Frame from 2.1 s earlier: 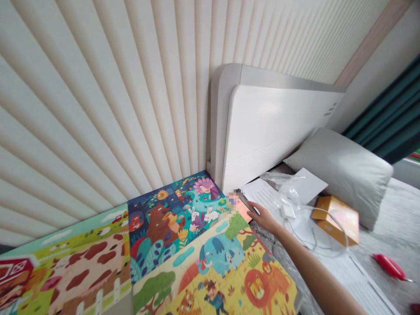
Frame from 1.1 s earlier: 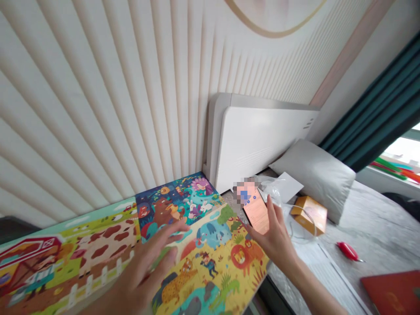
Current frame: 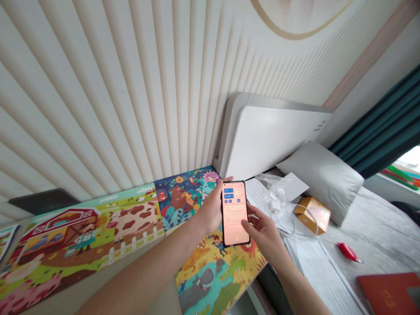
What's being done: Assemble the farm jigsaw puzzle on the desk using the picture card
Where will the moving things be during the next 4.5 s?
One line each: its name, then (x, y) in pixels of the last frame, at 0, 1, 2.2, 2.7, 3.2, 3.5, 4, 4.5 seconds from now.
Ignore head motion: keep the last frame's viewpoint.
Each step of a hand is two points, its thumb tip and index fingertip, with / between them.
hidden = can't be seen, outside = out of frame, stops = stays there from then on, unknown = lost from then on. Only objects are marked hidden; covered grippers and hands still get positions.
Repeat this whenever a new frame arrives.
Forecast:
smartphone with pink screen: (235, 213) (235, 214) hidden (237, 191) hidden hidden hidden hidden
farm jigsaw puzzle: (89, 238) (89, 238) (89, 238) (89, 238) (89, 238) (89, 238) (103, 233) (106, 243)
farm picture card: (5, 242) (5, 242) (5, 242) (5, 242) (5, 242) (5, 242) (5, 242) outside
right hand: (242, 220)/(241, 205) (246, 206)/(241, 199) unknown

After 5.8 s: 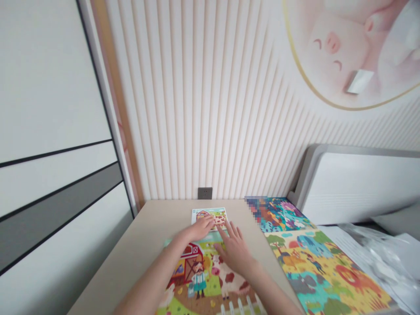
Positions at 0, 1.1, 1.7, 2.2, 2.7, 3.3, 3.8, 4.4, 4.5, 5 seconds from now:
farm picture card: (210, 219) (233, 214) stops
small stack of jigsaw pieces: hidden hidden hidden (180, 232) (177, 224) (192, 235) (196, 231) (189, 225) (189, 225) (185, 223)
left hand: (217, 222)/(220, 219) (186, 237)/(185, 236) (186, 237)/(184, 231) (183, 236)/(185, 228) (180, 227)/(182, 223) (201, 235)/(198, 235) (198, 232)/(199, 227) (189, 227)/(191, 216) (188, 227)/(190, 218) (184, 224)/(184, 216)
right hand: (216, 246)/(217, 229) (240, 239)/(240, 229) (229, 237)/(227, 229) (230, 235)/(230, 227) (233, 225)/(233, 227) (217, 237)/(215, 237) (215, 233)/(214, 225) (206, 244)/(206, 231) (206, 244)/(206, 232) (206, 227)/(206, 225)

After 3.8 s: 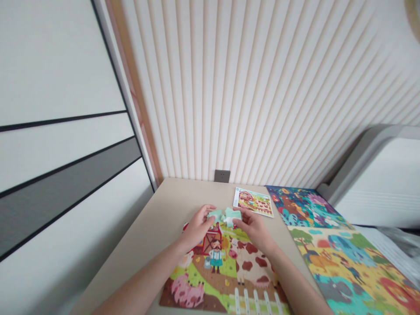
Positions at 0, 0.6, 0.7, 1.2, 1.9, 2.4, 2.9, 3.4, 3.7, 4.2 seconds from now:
small stack of jigsaw pieces: (213, 215) (206, 208) (206, 207) (202, 204) (198, 201) (209, 206) (192, 196) (194, 199) (205, 205) (207, 209)
left hand: (215, 216)/(216, 211) (206, 209)/(208, 199) (205, 209)/(207, 200) (200, 205)/(200, 197) (197, 202)/(198, 195) (207, 208)/(209, 199) (189, 198)/(192, 188) (193, 199)/(197, 195) (202, 205)/(207, 204) (205, 208)/(206, 196)
right hand: (234, 220)/(233, 211) (223, 228)/(223, 216) (223, 228)/(223, 216) (223, 212)/(223, 209) (208, 224)/(211, 217) (214, 215)/(214, 201) (193, 238)/(194, 224) (200, 227)/(199, 223) (210, 213)/(212, 214) (217, 210)/(219, 200)

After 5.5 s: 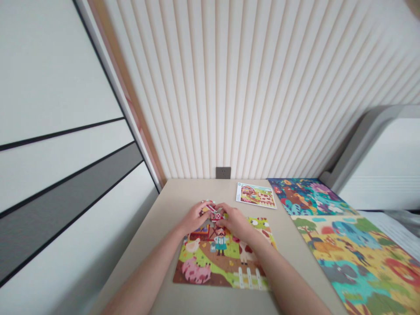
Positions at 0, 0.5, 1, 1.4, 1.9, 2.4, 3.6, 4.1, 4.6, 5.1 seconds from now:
farm jigsaw puzzle: (226, 249) (228, 240) (228, 240) (233, 245) (233, 245) (233, 245) (232, 249) (235, 248) (234, 250) (232, 246)
small stack of jigsaw pieces: (212, 210) (214, 211) (212, 209) (209, 208) (218, 211) (217, 212) (193, 198) stops
left hand: (211, 211)/(215, 205) (212, 213)/(216, 208) (213, 211)/(215, 208) (209, 205)/(208, 211) (219, 212)/(220, 214) (222, 216)/(222, 203) (195, 200)/(192, 193) (204, 216)/(205, 206) (208, 240)/(210, 229) (200, 229)/(199, 216)
right hand: (220, 223)/(215, 210) (221, 212)/(221, 208) (218, 216)/(221, 197) (226, 237)/(222, 212) (226, 216)/(229, 201) (218, 223)/(221, 202) (238, 230)/(238, 211) (237, 226)/(241, 211) (239, 213)/(240, 205) (244, 206)/(245, 200)

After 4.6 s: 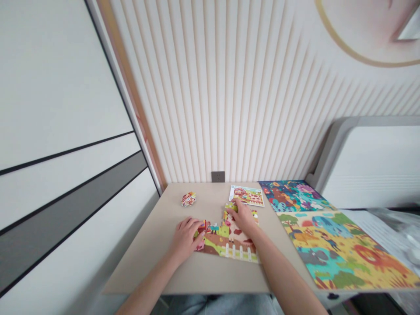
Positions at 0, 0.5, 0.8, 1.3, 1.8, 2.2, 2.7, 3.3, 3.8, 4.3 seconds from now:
farm jigsaw puzzle: (224, 240) (223, 236) (221, 234) (220, 236) (223, 237) (222, 236) (226, 231) stops
left hand: (203, 232)/(204, 224) (196, 224)/(195, 213) (190, 220)/(191, 211) (184, 217)/(184, 211) (207, 245)/(209, 227) (200, 243)/(210, 233) (204, 243)/(211, 238) (206, 243)/(211, 227) (193, 231)/(201, 226) (199, 243)/(203, 232)
right hand: (230, 209)/(231, 203) (233, 203)/(235, 198) (233, 203)/(234, 199) (229, 207)/(228, 200) (228, 210)/(228, 203) (233, 237)/(227, 227) (216, 245)/(212, 234) (243, 234)/(245, 219) (253, 219)/(250, 212) (242, 242)/(242, 226)

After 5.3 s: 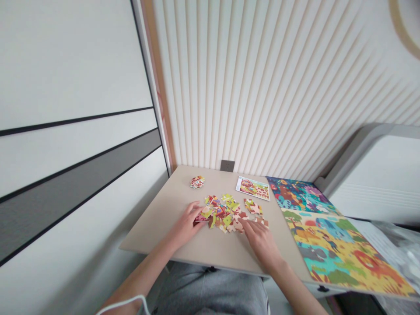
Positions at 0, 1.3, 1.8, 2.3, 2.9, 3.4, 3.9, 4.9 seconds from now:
farm jigsaw puzzle: (228, 214) (211, 195) (206, 183) stops
farm picture card: (253, 188) (253, 188) (253, 188) (253, 188) (253, 188) (250, 193) (218, 216) (188, 217)
yellow safari jigsaw puzzle: (336, 249) (336, 249) (336, 249) (336, 249) (336, 249) (336, 249) (336, 249) (287, 241)
small stack of jigsaw pieces: (197, 182) (197, 182) (195, 168) hidden hidden hidden hidden hidden
left hand: (202, 220)/(206, 208) (207, 204)/(207, 186) (204, 187)/(204, 176) (201, 179)/(202, 172) (197, 176)/(198, 172) (198, 180)/(200, 177) (215, 208)/(220, 206) (198, 215)/(205, 208)
right hand: (247, 230)/(238, 219) (214, 200)/(217, 188) (208, 184)/(210, 175) (206, 180)/(207, 173) (215, 173)/(215, 174) (233, 196)/(238, 193) (233, 241)/(228, 228) (255, 274)/(254, 249)

